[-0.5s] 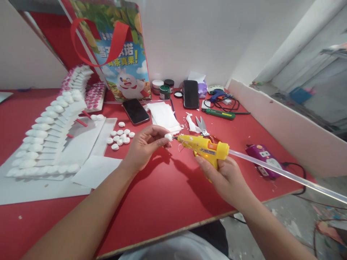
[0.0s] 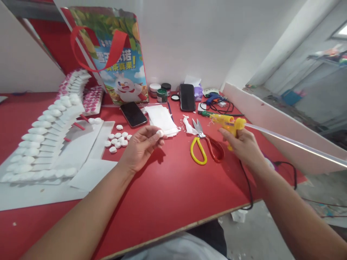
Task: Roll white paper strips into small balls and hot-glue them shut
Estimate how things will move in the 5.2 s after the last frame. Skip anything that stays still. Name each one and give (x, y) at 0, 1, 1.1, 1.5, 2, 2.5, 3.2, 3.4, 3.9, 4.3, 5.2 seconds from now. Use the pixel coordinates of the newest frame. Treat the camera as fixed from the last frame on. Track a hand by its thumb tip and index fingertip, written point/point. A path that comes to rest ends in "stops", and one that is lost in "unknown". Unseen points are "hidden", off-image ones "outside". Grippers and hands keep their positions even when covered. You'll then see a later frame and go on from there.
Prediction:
right hand: (218, 131)/(221, 137) (198, 145)/(191, 137) (184, 135)/(176, 129) (163, 130)/(165, 132) (165, 132)/(166, 135) (167, 134)/(168, 139) (166, 133)/(163, 137) (165, 135)/(159, 136) (167, 136)/(159, 139) (166, 136)/(159, 138) (168, 136)/(165, 135)

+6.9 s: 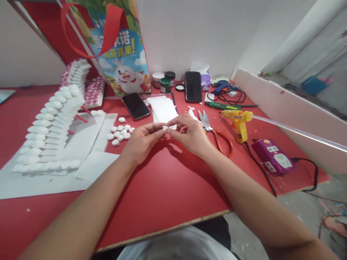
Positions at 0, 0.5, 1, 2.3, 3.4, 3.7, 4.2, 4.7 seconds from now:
yellow hot glue gun: (239, 118) (239, 118) (239, 118) hidden (202, 138) (203, 138) (204, 138) (206, 137)

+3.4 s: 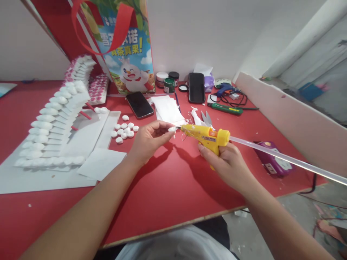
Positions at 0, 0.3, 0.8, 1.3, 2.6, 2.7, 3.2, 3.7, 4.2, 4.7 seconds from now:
yellow hot glue gun: (209, 138) (209, 138) (210, 138) (212, 138) (237, 118) stops
right hand: (199, 146)/(214, 161) (200, 146)/(217, 161) (200, 146)/(218, 162) (202, 145)/(217, 160) (203, 130)/(194, 126) (187, 122)/(179, 120) (173, 129)/(173, 127) (175, 128)/(174, 128) stops

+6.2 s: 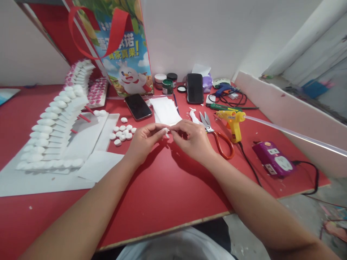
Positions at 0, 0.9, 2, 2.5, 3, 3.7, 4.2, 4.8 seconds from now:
left hand: (169, 130)/(170, 128) (163, 128)/(160, 125) (166, 127)/(160, 125) (167, 127)/(161, 125) (169, 133)/(170, 133) (170, 134)/(170, 131) (168, 129)/(164, 125) (167, 130)/(162, 125)
right hand: (174, 131)/(169, 134) (170, 133)/(162, 131) (170, 132)/(164, 129) (173, 118)/(182, 135) (168, 133)/(171, 130) (168, 134)/(172, 129) (214, 138)/(220, 141) (215, 145)/(216, 141)

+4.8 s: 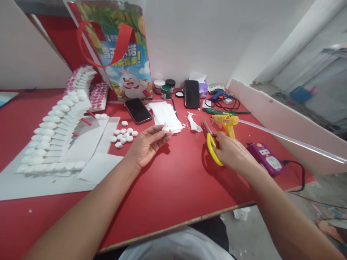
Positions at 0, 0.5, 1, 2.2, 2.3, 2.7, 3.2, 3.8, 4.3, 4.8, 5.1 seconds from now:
small white paper ball: (166, 129) (167, 133) (168, 135) (175, 135) (175, 135) (172, 133) (175, 136) stops
scissors with yellow and red handles: (213, 139) (194, 154) (188, 152) (211, 150) (211, 149) (212, 142) (206, 142) (206, 139) stops
left hand: (167, 132)/(163, 127) (173, 134)/(165, 131) (174, 136)/(167, 135) (178, 139)/(175, 133) (177, 139)/(175, 133) (171, 135)/(174, 131) (177, 138)/(175, 134) (172, 137)/(174, 133) (174, 137)/(177, 137) (178, 137)/(176, 140) (178, 137)/(174, 132)
right hand: (212, 146)/(212, 143) (175, 168)/(190, 148) (171, 162)/(186, 146) (196, 151)/(205, 146) (196, 152)/(206, 145) (205, 145)/(213, 140) (199, 142)/(203, 143) (174, 137)/(175, 136) (173, 136)/(177, 138) (174, 135)/(178, 134) (173, 136)/(177, 135)

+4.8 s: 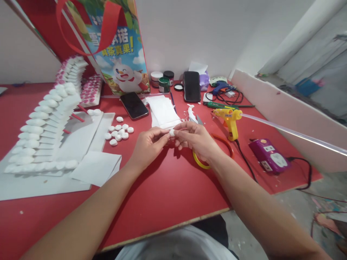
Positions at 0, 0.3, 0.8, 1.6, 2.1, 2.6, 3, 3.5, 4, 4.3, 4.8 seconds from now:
small white paper ball: (172, 133) (171, 133) (170, 133) (168, 130) (167, 131) (168, 131) (165, 129) (164, 127) (166, 128) (165, 129) (166, 131)
scissors with yellow and red handles: (205, 135) (205, 135) (205, 135) (205, 135) (205, 135) (205, 135) (206, 138) (213, 138) (217, 138) (202, 145) (191, 149)
torn white paper scrap: (191, 115) (191, 115) (191, 115) (191, 115) (191, 115) (191, 115) (191, 115) (192, 118) (183, 125) stops
left hand: (175, 134)/(174, 136) (176, 133)/(172, 128) (178, 133)/(174, 132) (174, 131)/(170, 131) (169, 130)/(171, 132) (170, 131)/(172, 131) (165, 131)/(167, 126) (164, 131)/(165, 123) (165, 132)/(165, 124) (167, 133)/(167, 125) (169, 136)/(168, 128)
right hand: (172, 132)/(176, 131) (171, 133)/(175, 131) (168, 136)/(173, 133) (171, 136)/(172, 129) (173, 126)/(176, 127) (172, 132)/(175, 127) (205, 146)/(211, 140) (212, 145)/(213, 137) (198, 143)/(213, 135) (186, 157)/(199, 139) (175, 160)/(188, 142)

